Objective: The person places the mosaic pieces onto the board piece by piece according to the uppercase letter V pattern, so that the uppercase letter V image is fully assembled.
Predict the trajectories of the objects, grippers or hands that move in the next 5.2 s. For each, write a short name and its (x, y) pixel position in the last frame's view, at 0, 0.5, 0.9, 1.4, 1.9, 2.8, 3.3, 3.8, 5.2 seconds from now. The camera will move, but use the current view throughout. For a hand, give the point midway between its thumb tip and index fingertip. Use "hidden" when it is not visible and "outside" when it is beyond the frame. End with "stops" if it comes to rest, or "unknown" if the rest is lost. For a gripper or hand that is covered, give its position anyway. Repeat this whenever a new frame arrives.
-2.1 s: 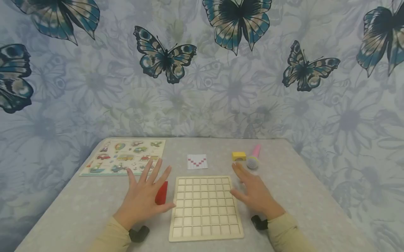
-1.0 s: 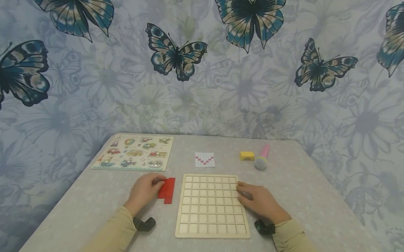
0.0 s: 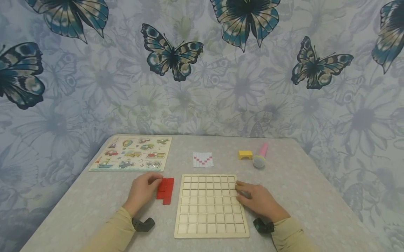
red square mosaic tile: (164, 181) (174, 181) (205, 208) (212, 215) stops
left hand: (156, 179) (167, 180) (199, 204) (206, 212) (207, 216) (207, 219) (204, 211) (165, 176) (166, 179)

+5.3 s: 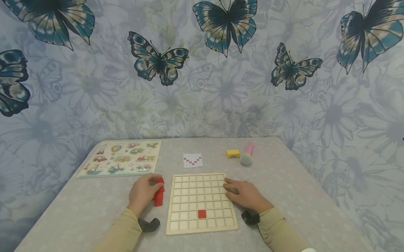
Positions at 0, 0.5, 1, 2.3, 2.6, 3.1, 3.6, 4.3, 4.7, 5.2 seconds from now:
red square mosaic tile: (160, 181) (161, 181) (183, 191) (193, 206) stops
red square mosaic tile: (162, 190) (162, 190) (162, 190) (162, 190) (162, 190) (161, 188) (161, 188) (162, 188) (162, 188) (179, 192)
left hand: (156, 180) (156, 180) (178, 190) (180, 194) (157, 182) (158, 188) (158, 188) (158, 188) (157, 186) (174, 189)

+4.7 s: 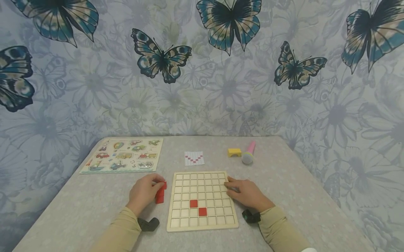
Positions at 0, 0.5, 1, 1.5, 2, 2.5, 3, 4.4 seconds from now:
red square mosaic tile: (163, 185) (180, 189) (185, 195) stops
left hand: (159, 184) (175, 187) (181, 192) (181, 193) (182, 195) (166, 181) (149, 182) (151, 182)

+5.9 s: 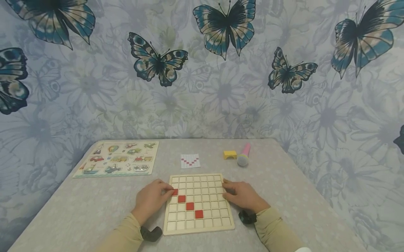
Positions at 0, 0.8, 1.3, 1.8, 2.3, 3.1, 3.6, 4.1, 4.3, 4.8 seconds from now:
red square mosaic tile: hidden (148, 194) (147, 193) (149, 192) (148, 191) (164, 191) (191, 204) (206, 206) stops
left hand: (169, 191) (146, 195) (144, 195) (142, 195) (144, 193) (159, 193) (187, 204) (198, 207) (200, 208) (202, 208)

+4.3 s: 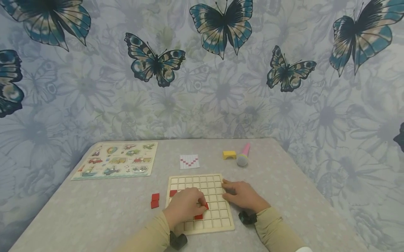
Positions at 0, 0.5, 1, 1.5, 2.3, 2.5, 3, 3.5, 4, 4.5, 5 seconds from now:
left hand: (199, 208) (201, 209) (200, 202) (147, 187) (147, 199) (147, 198) (148, 198) (147, 197) (148, 197) (149, 197) (156, 196)

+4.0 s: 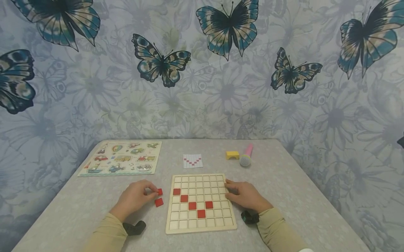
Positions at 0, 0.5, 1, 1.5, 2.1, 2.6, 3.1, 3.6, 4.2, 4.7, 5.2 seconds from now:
red square mosaic tile: (159, 192) (160, 192) (166, 191) (192, 197) (213, 197) stops
left hand: (153, 194) (153, 194) (160, 194) (186, 199) (208, 197) (211, 198) (203, 193) (155, 196) (153, 202) (155, 202) (159, 202)

